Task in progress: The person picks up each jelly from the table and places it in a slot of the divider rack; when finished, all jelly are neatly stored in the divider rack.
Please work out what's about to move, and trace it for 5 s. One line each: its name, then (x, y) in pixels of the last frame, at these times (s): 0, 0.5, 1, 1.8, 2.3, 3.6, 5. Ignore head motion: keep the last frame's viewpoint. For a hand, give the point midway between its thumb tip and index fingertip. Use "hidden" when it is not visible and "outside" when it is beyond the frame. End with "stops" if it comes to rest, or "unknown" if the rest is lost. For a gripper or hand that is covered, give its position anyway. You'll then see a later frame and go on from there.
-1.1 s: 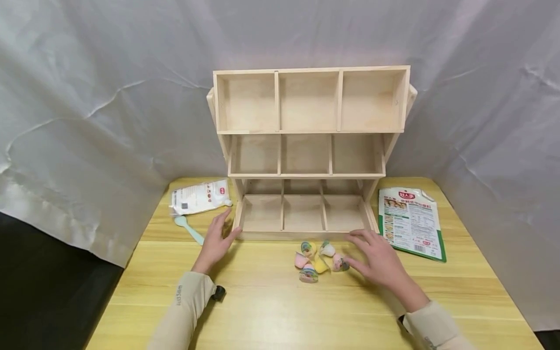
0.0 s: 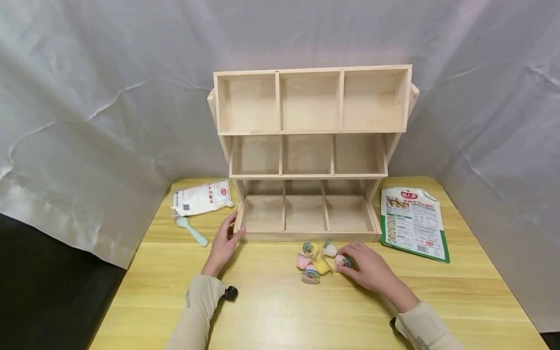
pink jelly cup: (343, 262) (343, 261) (344, 261) (334, 248) (312, 233) (279, 207) (264, 205)
right hand: (339, 262) (339, 262) (340, 262) (332, 248) (307, 233) (278, 206) (260, 204)

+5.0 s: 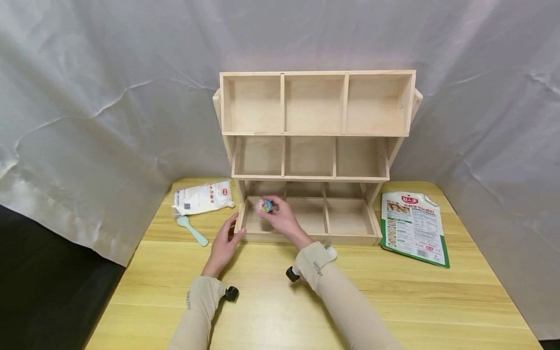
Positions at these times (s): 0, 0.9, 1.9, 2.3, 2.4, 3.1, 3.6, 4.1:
right hand: (261, 205) (255, 205) (254, 209) (254, 210) (254, 210) (254, 204) (287, 217) (330, 243)

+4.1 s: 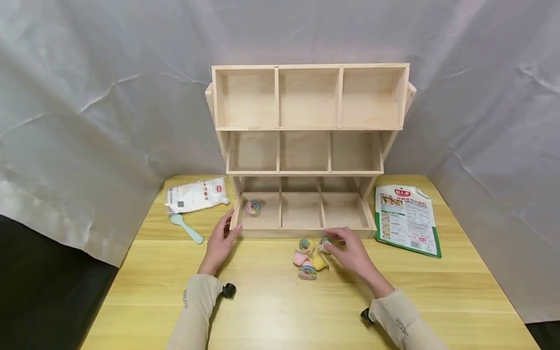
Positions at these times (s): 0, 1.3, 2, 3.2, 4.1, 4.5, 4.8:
white jelly cup: (325, 245) (324, 245) (325, 244) (295, 226) (277, 218) (272, 215) (269, 215)
right hand: (326, 237) (322, 241) (323, 241) (293, 228) (275, 219) (268, 216) (265, 216)

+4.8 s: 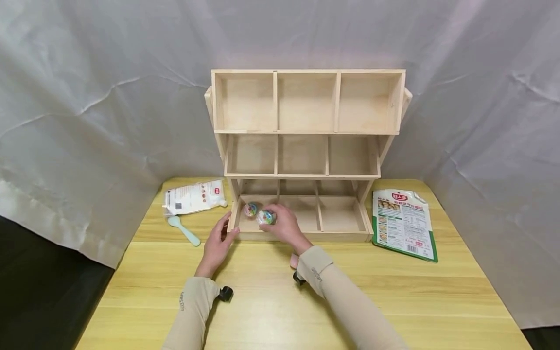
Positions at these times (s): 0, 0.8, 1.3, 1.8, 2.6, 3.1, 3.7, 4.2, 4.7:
right hand: (262, 219) (261, 220) (261, 220) (271, 210) (316, 248) (318, 261) stops

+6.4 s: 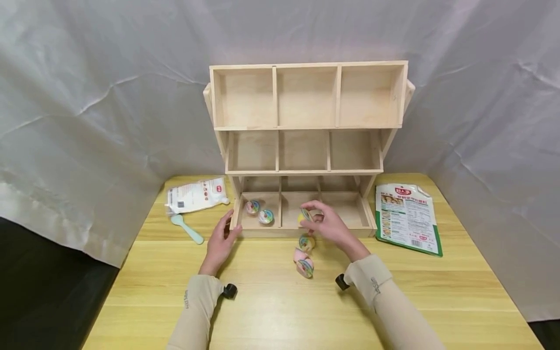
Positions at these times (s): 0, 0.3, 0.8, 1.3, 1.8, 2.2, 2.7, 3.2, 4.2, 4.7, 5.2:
yellow jelly cup: (305, 217) (300, 209) (293, 204) stops
right hand: (301, 215) (298, 208) (290, 205) (290, 205) (291, 205) (291, 205) (292, 205) (291, 204) (292, 205) (291, 205) (299, 195)

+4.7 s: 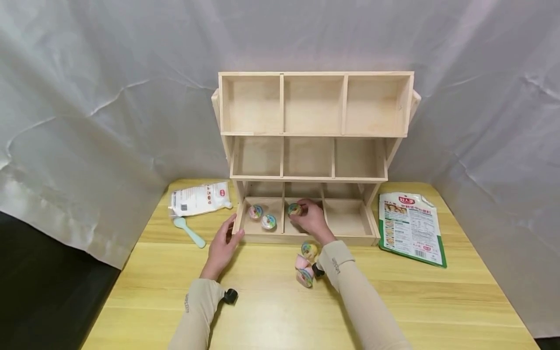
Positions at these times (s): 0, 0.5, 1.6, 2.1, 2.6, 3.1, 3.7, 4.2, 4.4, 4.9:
yellow jelly cup: (309, 251) (309, 251) (308, 250) (310, 253) (311, 255) (312, 249) (314, 239) (317, 231) (318, 230) (318, 226)
right hand: (294, 211) (303, 202) (308, 252) (308, 253) (310, 252) (311, 245) (313, 235) (318, 223) stops

